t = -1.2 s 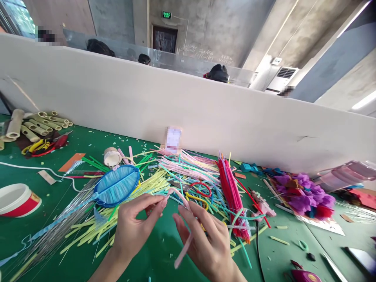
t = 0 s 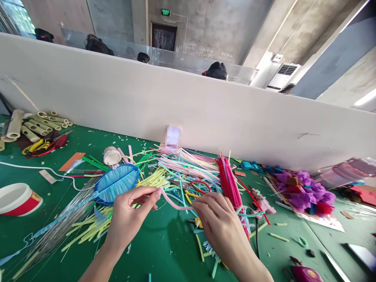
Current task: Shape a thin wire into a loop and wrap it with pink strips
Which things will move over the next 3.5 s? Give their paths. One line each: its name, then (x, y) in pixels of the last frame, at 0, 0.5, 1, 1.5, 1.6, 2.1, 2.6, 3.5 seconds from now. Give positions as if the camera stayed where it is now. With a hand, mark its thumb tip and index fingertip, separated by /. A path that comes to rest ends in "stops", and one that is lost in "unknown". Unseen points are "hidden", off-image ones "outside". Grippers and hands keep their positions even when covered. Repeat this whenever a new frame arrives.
pink pipe cleaner strip: (178, 208) (172, 209) (185, 221) (187, 202) (187, 202) (180, 181) (153, 215) (174, 216)
thin wire loop: hidden (162, 210) (168, 234) (168, 232) (167, 230) (203, 225) hidden hidden
left hand: (161, 194)/(161, 191) (157, 193)/(158, 196) (166, 210)/(165, 218) (163, 211)/(164, 213) (162, 209)/(163, 212) (172, 216)/(177, 211) (175, 218)/(182, 217) (168, 204)/(173, 205)
right hand: (202, 210)/(191, 207) (207, 199)/(203, 181) (204, 182)/(201, 193) (210, 187)/(211, 201) (208, 189)/(210, 203) (188, 222)/(179, 201) (181, 213)/(178, 204) (177, 240)/(167, 222)

